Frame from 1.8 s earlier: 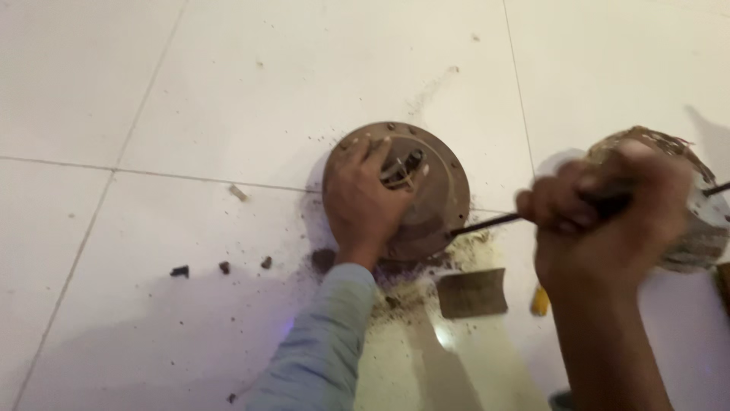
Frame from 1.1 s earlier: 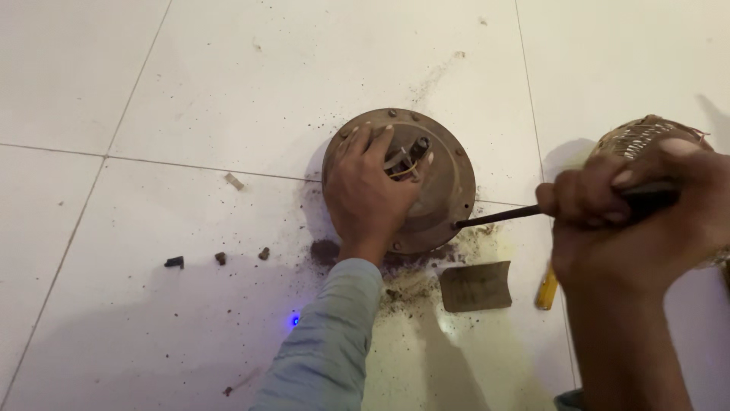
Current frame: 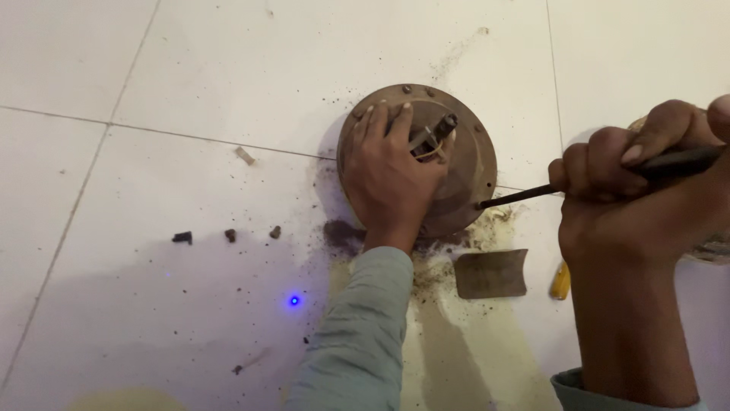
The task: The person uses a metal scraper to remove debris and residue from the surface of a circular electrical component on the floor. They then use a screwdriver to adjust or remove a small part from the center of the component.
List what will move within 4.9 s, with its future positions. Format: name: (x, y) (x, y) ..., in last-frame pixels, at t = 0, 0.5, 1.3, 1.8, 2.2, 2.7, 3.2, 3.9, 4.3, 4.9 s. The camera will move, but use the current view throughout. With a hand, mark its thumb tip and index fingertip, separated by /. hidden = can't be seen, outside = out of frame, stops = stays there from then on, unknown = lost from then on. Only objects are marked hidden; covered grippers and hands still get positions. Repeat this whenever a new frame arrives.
long dark metal screwdriver: (587, 182) (603, 180) (600, 157) (599, 169) (598, 172) (576, 174) (599, 167) (619, 168) (608, 167) (465, 209)
round brown fan motor housing: (416, 161) (419, 159) (420, 159) (430, 163) (431, 164) (433, 165) (437, 165) (442, 161) (447, 159) (451, 152)
left hand: (449, 137)/(404, 110) (451, 138)/(408, 110) (452, 134)/(407, 109) (459, 137)/(417, 112) (460, 138)/(418, 112) (463, 139)/(419, 113) (467, 140)/(424, 114) (476, 139)/(425, 111) (479, 147)/(441, 110) (488, 156)/(460, 107)
right hand: (721, 119)/(634, 183) outside/(661, 167) (651, 97)/(627, 143) (719, 89)/(631, 156) outside/(648, 167) (665, 110)/(617, 169) (706, 92)/(650, 162) (722, 94)/(677, 159) (687, 95)/(675, 166) (448, 232)/(473, 244)

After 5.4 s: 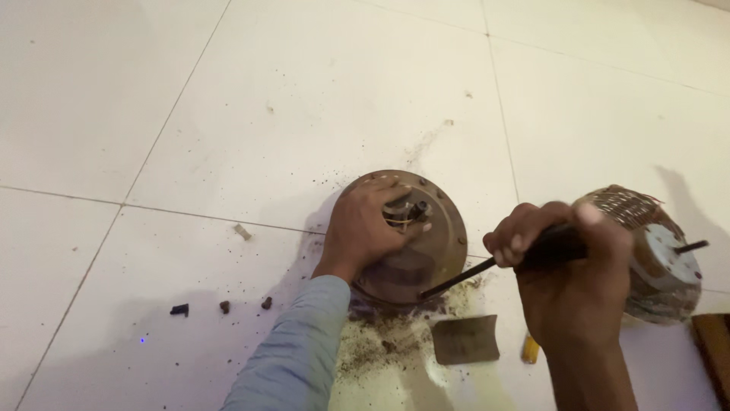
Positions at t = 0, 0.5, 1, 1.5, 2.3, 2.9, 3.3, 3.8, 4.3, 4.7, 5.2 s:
long dark metal screwdriver: (504, 258) (552, 303) (563, 271) (543, 280) (542, 286) (531, 288) (535, 277) (528, 289) (517, 285) (522, 293) (506, 281)
left hand: (429, 231)/(405, 189) (426, 229)/(392, 193) (421, 221)/(381, 191) (422, 222)/(381, 193) (419, 224)/(377, 193) (420, 225)/(378, 194) (420, 223)/(381, 194) (432, 226)/(394, 191) stops
right hand: (589, 204)/(525, 247) (658, 264)/(621, 292) (662, 228)/(647, 263) (632, 242)/(630, 277) (626, 252)/(617, 279) (607, 254)/(610, 288) (597, 247)/(620, 271) (588, 275)/(612, 286) (578, 256)/(592, 280) (600, 255)/(574, 281) (571, 232)/(561, 278)

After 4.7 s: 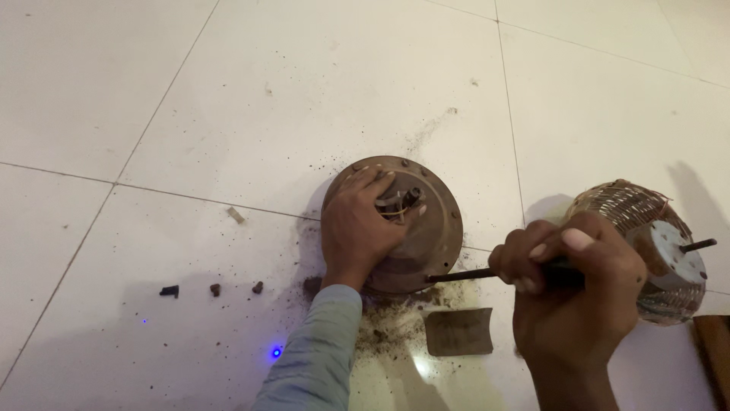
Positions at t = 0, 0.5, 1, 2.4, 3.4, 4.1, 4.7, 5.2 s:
long dark metal screwdriver: (505, 272) (491, 261) (497, 259) (507, 248) (535, 264) (533, 257) (549, 257) (535, 258)
round brown fan motor housing: (392, 225) (392, 223) (395, 222) (396, 220) (402, 219) stops
left hand: (424, 213)/(388, 177) (425, 209)/(389, 175) (427, 213)/(395, 176) (430, 209)/(395, 175) (436, 208)/(401, 174) (436, 203)/(402, 171) (440, 204)/(406, 172) (442, 207)/(411, 169)
right hand: (580, 236)/(555, 261) (555, 213)/(544, 259) (576, 205)/(555, 255) (586, 189)/(572, 224) (643, 221)/(619, 253) (609, 216)/(600, 250) (640, 208)/(611, 250) (607, 218)/(609, 269)

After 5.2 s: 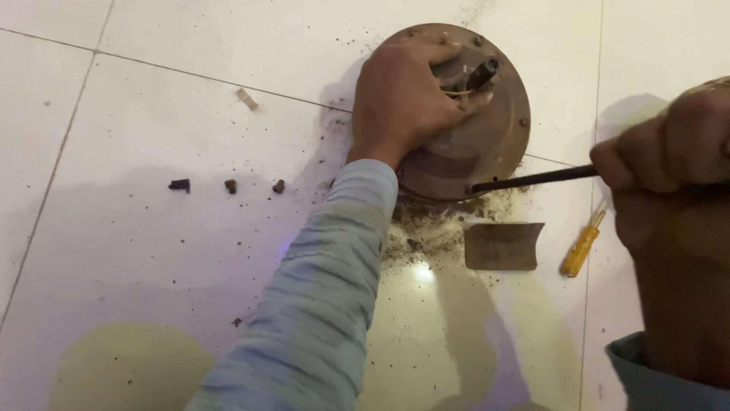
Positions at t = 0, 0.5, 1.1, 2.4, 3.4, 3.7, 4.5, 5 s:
long dark metal screwdriver: (605, 169) (577, 144) (647, 196) (575, 212) (557, 218) (556, 215) (523, 190) (544, 170)
left hand: (489, 101)/(455, 50) (490, 103)/(461, 50) (485, 109)/(457, 55) (479, 126)/(450, 53) (479, 116)/(426, 51) (479, 116)/(427, 53) (492, 110)/(448, 51) (495, 108)/(452, 52)
right hand: outside/(704, 186) (648, 142)/(656, 148) outside (725, 198)/(675, 224) (686, 197)/(660, 225) (670, 198)/(657, 226) (639, 170)/(601, 204) (608, 129)/(591, 189)

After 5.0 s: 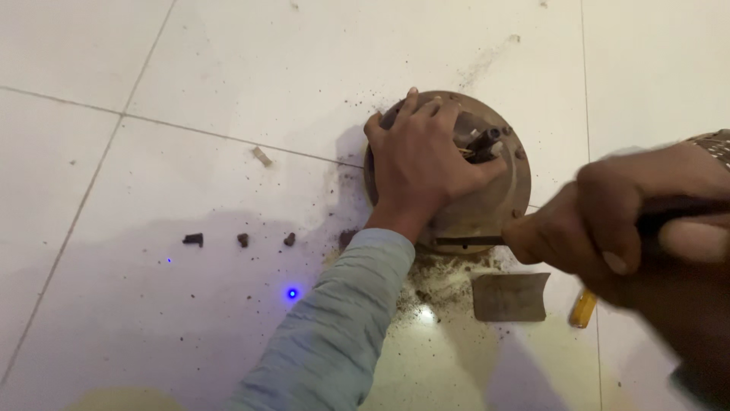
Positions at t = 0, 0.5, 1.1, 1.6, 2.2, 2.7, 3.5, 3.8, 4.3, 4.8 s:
long dark metal screwdriver: (565, 237) (640, 234) (592, 252) (583, 265) (574, 247) (550, 272) (515, 251) (527, 255) (538, 290) (532, 275)
left hand: (498, 160)/(454, 109) (494, 163)/(452, 109) (497, 163)/(445, 104) (498, 162)/(446, 108) (495, 159)/(443, 106) (491, 169)/(441, 110) (507, 169)/(438, 108) (497, 165)/(438, 107) (494, 167)/(441, 111) (495, 166)/(441, 112)
right hand: (629, 207)/(610, 254) outside outside/(701, 260) outside/(711, 290) (702, 228)/(718, 257) (650, 178)/(626, 256) (580, 158)/(570, 223) (660, 176)/(656, 258) (541, 233)/(539, 300) (684, 220)/(644, 302)

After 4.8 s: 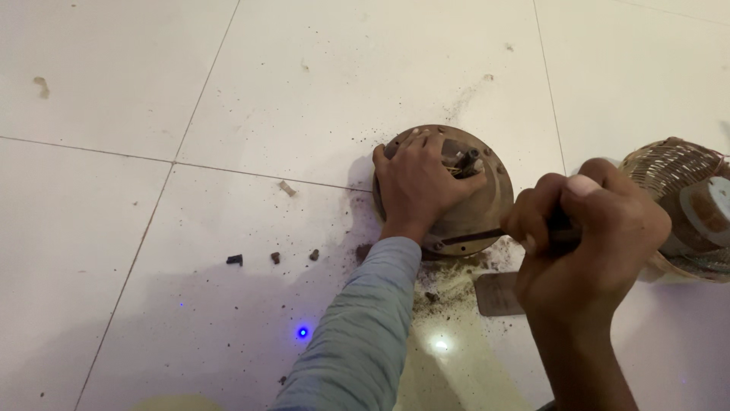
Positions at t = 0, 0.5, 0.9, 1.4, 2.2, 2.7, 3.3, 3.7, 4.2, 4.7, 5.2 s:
long dark metal screwdriver: (506, 232) (496, 230) (499, 235) (502, 216) (572, 261) (575, 222) (533, 251) (533, 253) (520, 239) (482, 243) (576, 240)
right hand: (584, 184)/(574, 238) (558, 176)/(549, 227) (552, 195)/(566, 241) (531, 227)/(565, 220) (705, 174)/(621, 207) outside/(667, 219) (602, 175)/(620, 235) (603, 195)/(625, 246) (675, 148)/(529, 182) (523, 213)/(532, 244) outside/(664, 224)

